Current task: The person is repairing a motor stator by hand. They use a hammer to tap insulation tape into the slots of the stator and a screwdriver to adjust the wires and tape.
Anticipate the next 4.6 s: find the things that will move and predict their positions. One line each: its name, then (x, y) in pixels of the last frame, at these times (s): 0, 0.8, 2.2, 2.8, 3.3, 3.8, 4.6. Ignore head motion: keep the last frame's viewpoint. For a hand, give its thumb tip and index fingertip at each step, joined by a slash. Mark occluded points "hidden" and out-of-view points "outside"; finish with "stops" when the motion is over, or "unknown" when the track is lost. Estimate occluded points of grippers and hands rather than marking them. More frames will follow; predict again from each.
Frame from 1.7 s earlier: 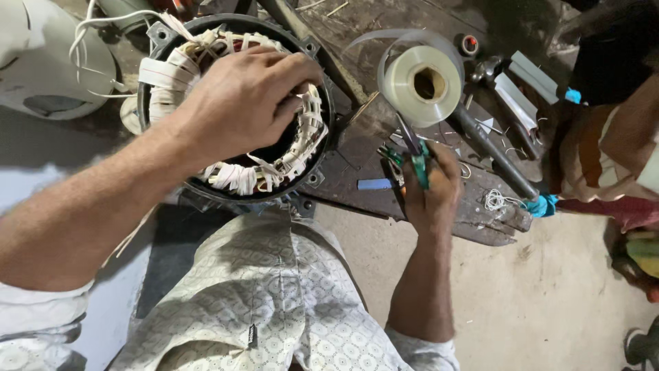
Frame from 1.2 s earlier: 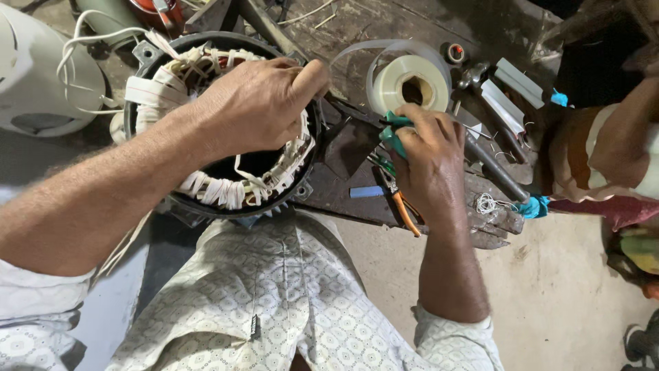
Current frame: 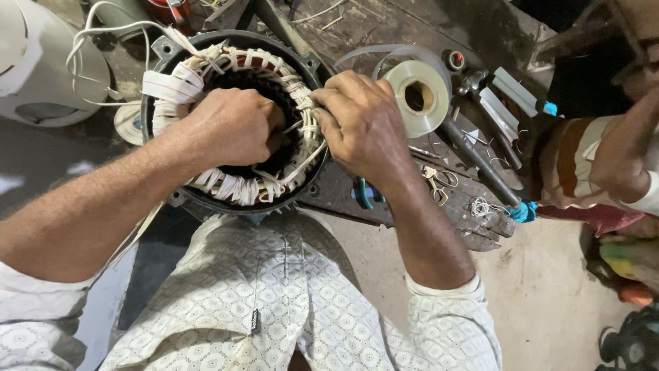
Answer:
small red-tipped metal hammer: (422, 154) (422, 154) (422, 154) (422, 154) (444, 146) (474, 135) (380, 158)
white lacing tape strip: (295, 126) (307, 120) (318, 151) (281, 145) (289, 140) (292, 141) (292, 145)
left hand: (271, 142)/(259, 133) (280, 136)/(275, 141) (299, 158)/(304, 153) (243, 188)/(254, 173) (255, 182)/(262, 176) (266, 185)/(277, 176) (264, 192)/(273, 182)
right hand: (324, 112)/(326, 101) (333, 98)/(335, 93) (392, 101)/(396, 93) (403, 181)/(412, 173) (375, 142)/(394, 113) (451, 161)/(457, 144) (384, 176)/(392, 157)

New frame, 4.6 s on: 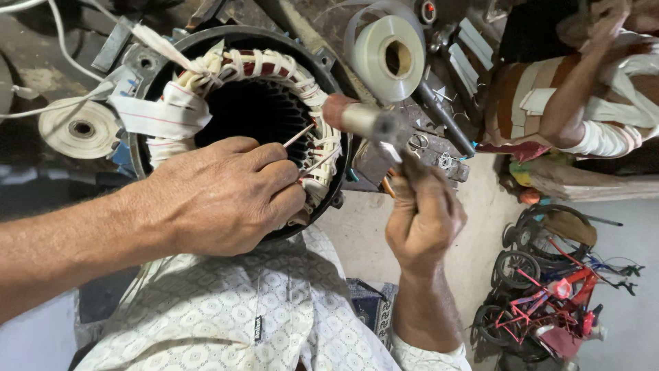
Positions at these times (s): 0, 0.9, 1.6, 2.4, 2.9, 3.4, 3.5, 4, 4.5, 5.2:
small red-tipped metal hammer: (393, 155) (413, 145) (391, 18) (347, 76) (337, 44) outside outside (410, 68) (396, 141) (396, 141)
white lacing tape strip: (304, 151) (302, 151) (338, 115) (356, 104) (356, 104) (347, 102) (337, 100) (346, 121) (364, 133) (358, 74)
left hand: (284, 210)/(287, 193) (287, 212)/(286, 193) (407, 135)/(397, 127) (415, 154)/(403, 144) (420, 155)/(407, 142) (414, 140)/(402, 136) (410, 137)/(402, 132) (406, 148)/(394, 151) (393, 156)/(373, 156) (284, 121)/(281, 105)
right hand: (402, 175)/(408, 155) (410, 156)/(423, 138) (419, 50)/(413, 32) (380, 85)/(337, 74) (383, 62)/(335, 53) (456, 9)/outside (433, 24)/(433, 4) (368, 93)/(367, 80) (326, 112)/(317, 118) (333, 63)/(322, 49)

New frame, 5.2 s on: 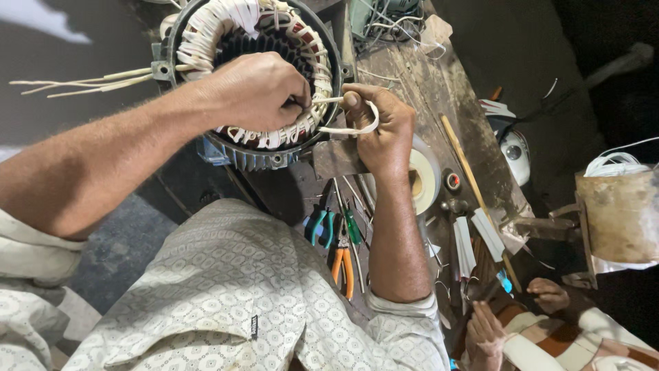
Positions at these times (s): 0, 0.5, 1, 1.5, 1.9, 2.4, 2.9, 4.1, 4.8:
green-handled screwdriver: (354, 236) (354, 236) (354, 236) (354, 236) (354, 236) (354, 236) (354, 236) (360, 226) (370, 118)
white lacing tape strip: (362, 124) (369, 126) (360, 135) (343, 121) (333, 99) (310, 94) (341, 134) (312, 152) (329, 162)
left hand: (292, 111)/(300, 106) (300, 107)/(289, 111) (306, 124)/(305, 109) (306, 124)/(306, 119) (305, 140)/(304, 137) (305, 141)/(304, 133) (318, 137)/(323, 117) (298, 179)/(302, 173) (313, 192)/(321, 184)
right hand: (349, 95)/(349, 88) (352, 99)/(350, 93) (356, 109)/(353, 103) (378, 119)/(367, 119) (364, 88)/(351, 90) (318, 60)/(305, 54) (379, 134)/(386, 114) (352, 229)/(360, 215) (393, 146)/(397, 136)

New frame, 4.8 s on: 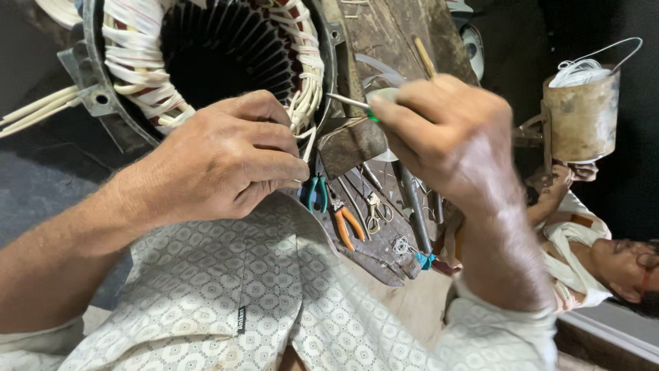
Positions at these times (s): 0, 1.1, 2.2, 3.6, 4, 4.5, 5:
green-handled screwdriver: (375, 110) hidden (378, 90) (380, 75) (373, 76) (387, 95) (454, 151)
white lacing tape strip: (308, 142) (319, 135) (325, 139) (327, 134) (325, 129) (331, 130) hidden
left hand: (297, 183)/(305, 172) (301, 154)/(318, 153) (325, 160)/(325, 144) (322, 153)/(327, 135) (320, 152)/(324, 136) (333, 144)/(336, 129) (391, 98)/(398, 99)
right hand: (380, 107)/(385, 95) (326, 104)/(327, 100) (373, 92)/(380, 77) (381, 85)/(384, 65) (374, 89)/(375, 67) (374, 90)/(386, 86) (435, 124)/(449, 126)

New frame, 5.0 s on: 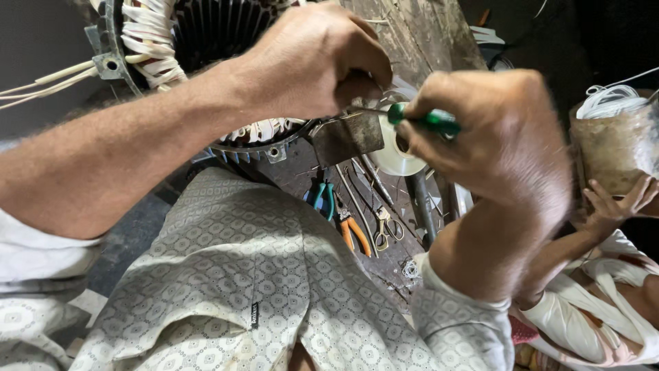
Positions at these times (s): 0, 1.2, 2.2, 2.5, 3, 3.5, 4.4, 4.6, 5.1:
green-handled screwdriver: (404, 114) (328, 74) (333, 82) (357, 73) (297, 38) (324, 47) (346, 60) (350, 75) hidden
white lacing tape strip: hidden (284, 102) (296, 50) (264, 86) (276, 101) (246, 85) (299, 96) (318, 100) (347, 119)
left hand: (369, 83)/(376, 84) (253, 74)/(272, 49) (256, 86)/(263, 81) (246, 82)/(223, 67) (258, 94)/(249, 92) (225, 93)/(227, 78) (283, 107)/(286, 99) (302, 108)/(301, 101) (317, 138)/(321, 131)
right hand: (404, 102)/(421, 107) (334, 74)/(335, 62) (339, 81)/(345, 72) (360, 69)/(372, 62) (305, 63)/(308, 29) (322, 78)/(325, 72) (349, 92)/(336, 73) (359, 96)/(348, 85) (392, 180)/(395, 173)

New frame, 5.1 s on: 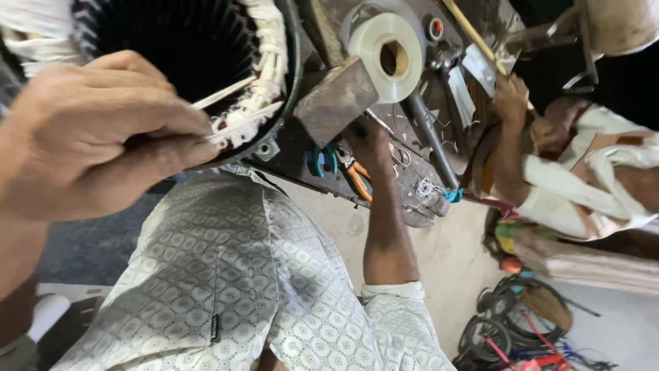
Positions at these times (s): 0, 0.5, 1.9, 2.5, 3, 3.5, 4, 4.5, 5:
small red-tipped metal hammer: (383, 126) hidden (366, 122) (361, 106) (367, 112) (442, 106) outside outside (343, 45)
white lacing tape strip: (229, 111) (214, 114) (155, 106) (160, 108) (155, 105) (304, 2) (307, 80) (316, 88) (319, 90)
left hand: (197, 151)/(199, 139) (168, 136)/(181, 121) (144, 171)/(161, 147) (145, 176)/(158, 151) (145, 159)/(165, 138) (282, 4)/(299, 12) (370, 155)/(375, 149) (374, 175)/(376, 172) (377, 184)/(376, 171)
right hand: (345, 125)/(348, 114) (341, 103)/(349, 101) (336, 136)/(348, 113) (327, 106)/(302, 68) (339, 117)/(330, 82) (432, 126)/(441, 113) (336, 5)/outside outside (293, 22)/(258, 11)

